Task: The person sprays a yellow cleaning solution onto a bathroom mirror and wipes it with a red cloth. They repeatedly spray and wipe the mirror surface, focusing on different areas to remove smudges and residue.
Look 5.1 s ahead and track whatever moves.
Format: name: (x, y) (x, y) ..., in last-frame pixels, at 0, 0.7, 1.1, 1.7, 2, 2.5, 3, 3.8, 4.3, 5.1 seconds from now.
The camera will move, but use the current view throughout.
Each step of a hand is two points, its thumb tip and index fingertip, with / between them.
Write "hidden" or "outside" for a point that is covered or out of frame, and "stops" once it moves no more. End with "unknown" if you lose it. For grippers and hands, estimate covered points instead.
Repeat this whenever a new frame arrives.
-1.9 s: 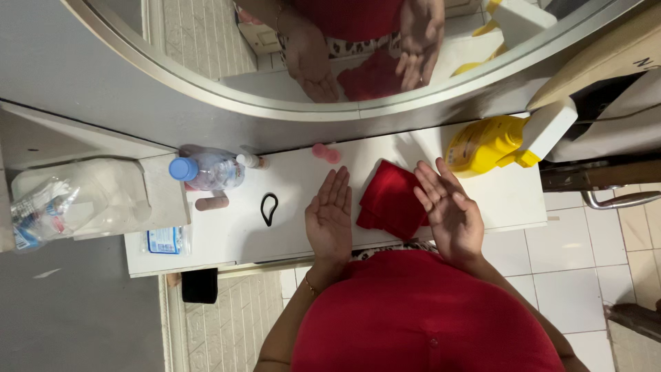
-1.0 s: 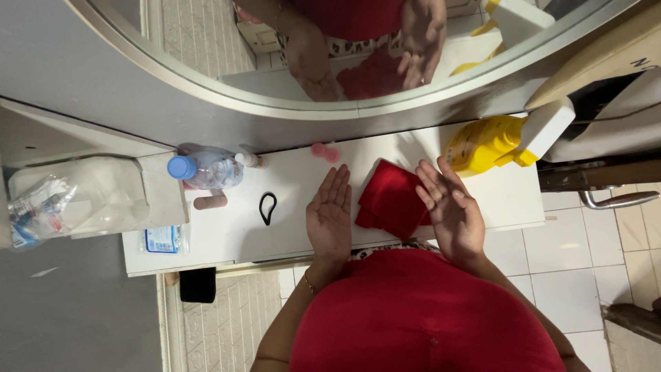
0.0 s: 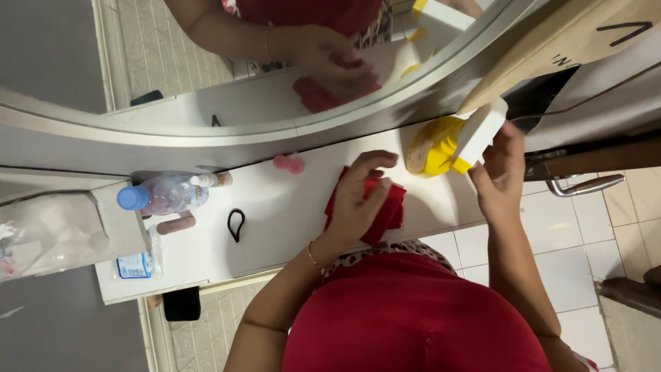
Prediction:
yellow spray bottle with white trigger head: (454, 143) (453, 153) (382, 208) (281, 267) (256, 273) (225, 270) (200, 295) (209, 257) (226, 262) (197, 251)
red cloth: (374, 210) (374, 210) (374, 210) (374, 210) (374, 210) (374, 210) (333, 221) (363, 194) (402, 179) (373, 186)
left hand: (387, 181)/(393, 163) (429, 210)/(417, 155) (417, 268)/(340, 182) (323, 265)/(246, 233) (283, 288)/(208, 243) (244, 271)/(187, 232) (249, 287)/(198, 245) (283, 259)/(236, 192) (303, 274)/(254, 193) (271, 267)/(217, 181)
right hand: (471, 161)/(491, 124) (456, 155)/(478, 121) (381, 218)/(423, 171) (281, 268)/(286, 246) (312, 292)/(294, 219) (285, 307)/(273, 243) (351, 225)/(368, 184) (379, 204)/(370, 169) (409, 193)/(399, 160) (397, 193)/(390, 157)

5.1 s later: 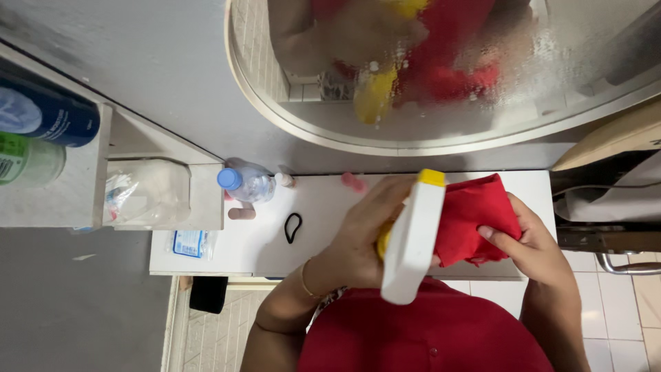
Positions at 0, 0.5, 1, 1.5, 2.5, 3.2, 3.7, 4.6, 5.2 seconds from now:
yellow spray bottle with white trigger head: (409, 238) (379, 238) (333, 239) (419, 263) (348, 211) (344, 212) (346, 210) (337, 213) (317, 210)
red cloth: (475, 220) (528, 214) (581, 187) (580, 203) (484, 129) (485, 134) (512, 99) (420, 119) (500, 103)
left hand: (436, 266)/(421, 187) (411, 258)/(407, 196) (370, 259)/(353, 198) (443, 304)/(446, 224) (377, 219)/(341, 155) (371, 219)/(357, 193) (373, 219)/(351, 165) (372, 218)/(350, 173) (345, 217)/(308, 156)
right hand: (485, 232)/(482, 200) (546, 234)/(552, 214) (600, 234)/(625, 203) (561, 248)/(589, 232) (431, 149)/(431, 127) (425, 158)/(429, 141) (438, 136)/(444, 116) (382, 148)/(359, 136) (432, 144)/(425, 128)

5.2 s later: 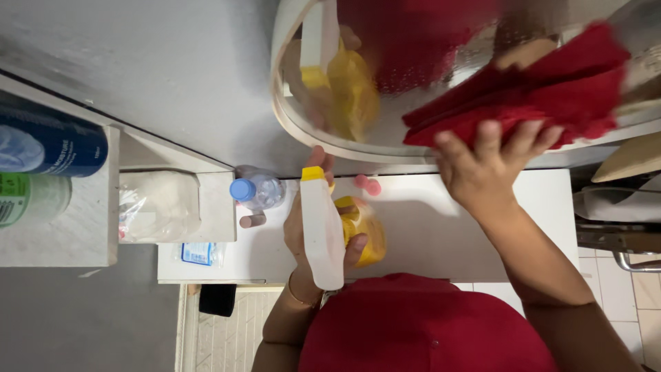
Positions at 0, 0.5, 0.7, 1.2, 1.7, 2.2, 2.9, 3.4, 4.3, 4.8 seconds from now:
yellow spray bottle with white trigger head: (334, 228) (333, 226) (335, 228) (323, 230) (331, 233) (338, 237) (324, 238) (331, 232) (325, 235) (335, 234)
red cloth: (522, 106) (419, 125) (446, 96) (472, 123) (414, 120) (457, 80) (413, 101) (471, 54) (478, 50) (451, 113)
left hand: (362, 234)/(321, 170) (364, 230)/(320, 171) (369, 233)/(331, 179) (355, 235)/(318, 173) (363, 238)/(339, 190) (376, 240)/(351, 193) (365, 246)/(339, 208) (370, 242)/(349, 200) (357, 246)/(331, 175) (377, 240)/(350, 181)
right hand: (446, 147)/(440, 133) (371, 161)/(349, 148) (388, 150)/(361, 134) (415, 161)/(409, 140) (373, 157)/(339, 147) (389, 145)/(366, 115) (365, 149)/(331, 133) (421, 118)/(391, 66) (407, 129)/(377, 85) (390, 152)/(376, 138)

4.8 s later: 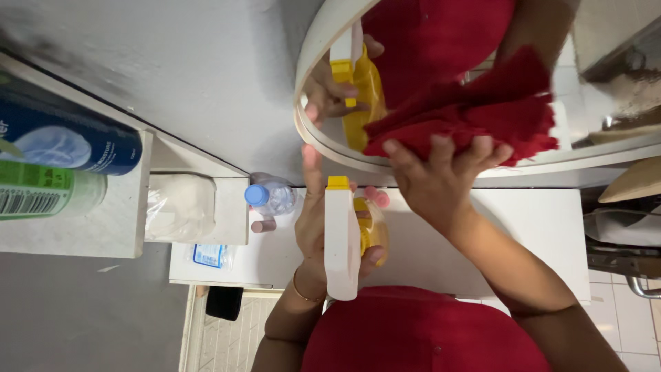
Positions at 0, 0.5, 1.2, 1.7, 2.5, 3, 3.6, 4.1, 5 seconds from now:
yellow spray bottle with white trigger head: (348, 236) (347, 233) (360, 232) (365, 234) (362, 226) (351, 229) (369, 226) (336, 228) (333, 235)
red cloth: (465, 124) (511, 65) (450, 120) (542, 88) (472, 106) (532, 121) (477, 132) (421, 129) (433, 145)
left hand: (388, 243)/(364, 185) (381, 244)/(363, 199) (396, 235)/(374, 205) (402, 235)/(378, 196) (399, 233)/(371, 174) (380, 237)/(349, 177) (408, 241)/(382, 187) (374, 239)/(339, 178) (369, 249)/(331, 184)
right hand: (403, 160)/(390, 145) (433, 134)/(410, 99) (391, 153)/(370, 131) (436, 137)/(473, 97) (392, 161)/(382, 138) (454, 151)/(444, 137) (419, 161)/(403, 148) (369, 165)/(351, 151) (380, 176)/(366, 158)

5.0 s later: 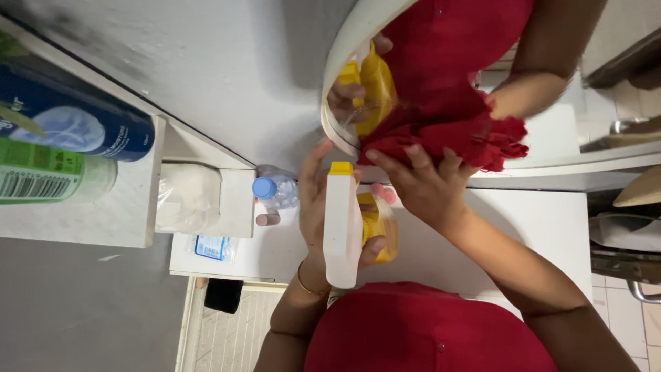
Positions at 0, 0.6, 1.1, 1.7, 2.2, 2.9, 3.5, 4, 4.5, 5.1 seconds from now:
yellow spray bottle with white trigger head: (350, 224) (359, 244) (356, 243) (355, 244) (366, 245) (365, 245) (371, 241) (381, 236) (385, 235) (441, 222)
red cloth: (444, 139) (439, 94) (464, 58) (432, 121) (466, 54) (450, 126) (525, 59) (553, 114) (608, 78) (523, 132)
left hand: (386, 239)/(348, 173) (400, 261)/(370, 191) (398, 259)/(374, 203) (398, 262)/(378, 207) (402, 258)/(378, 193) (405, 260)/(381, 191) (411, 259)/(387, 196) (420, 255)/(397, 191) (424, 254)/(398, 186) (478, 251)/(465, 168)
right hand: (388, 169)/(377, 150) (383, 148)/(351, 126) (382, 135)/(354, 99) (374, 165)/(359, 137) (394, 130)/(364, 99) (386, 163)/(377, 147) (412, 130)/(412, 80) (445, 156)/(472, 127) (494, 131)/(589, 45) (457, 137)/(479, 128)

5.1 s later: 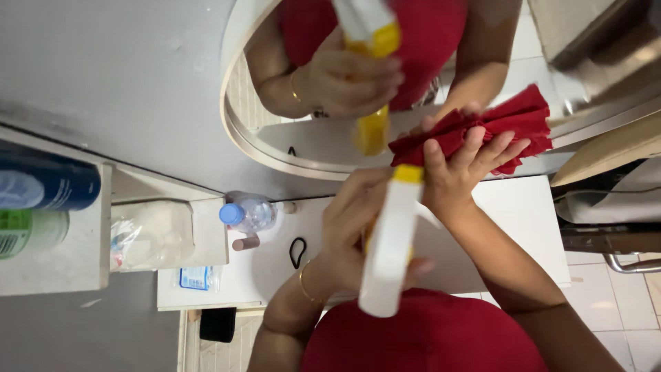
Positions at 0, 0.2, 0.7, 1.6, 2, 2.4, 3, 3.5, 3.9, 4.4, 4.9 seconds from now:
yellow spray bottle with white trigger head: (390, 241) (428, 230) (367, 260) (311, 258) (307, 250) (317, 247) (326, 250) (332, 252) (331, 256) (315, 260) (315, 260)
red cloth: (475, 136) (485, 132) (438, 114) (402, 131) (481, 73) (486, 117) (452, 70) (536, 77) (552, 81) (477, 54) (390, 50)
left hand: (429, 264)/(405, 186) (466, 260)/(440, 176) (421, 287)/(392, 195) (355, 279)/(321, 188) (352, 264)/(318, 180) (355, 264)/(328, 180) (369, 270)/(339, 189) (374, 270)/(345, 189) (375, 277)/(345, 195) (357, 276)/(327, 199) (362, 276)/(337, 207)
right hand: (418, 146)/(432, 138) (410, 153)/(441, 136) (361, 170)/(353, 134) (323, 195)/(307, 150) (370, 148)/(360, 72) (375, 167)/(412, 111) (347, 153)/(328, 91) (434, 127)/(557, 26) (456, 119)/(600, 61) (406, 112)/(475, 19) (316, 146)/(282, 70)

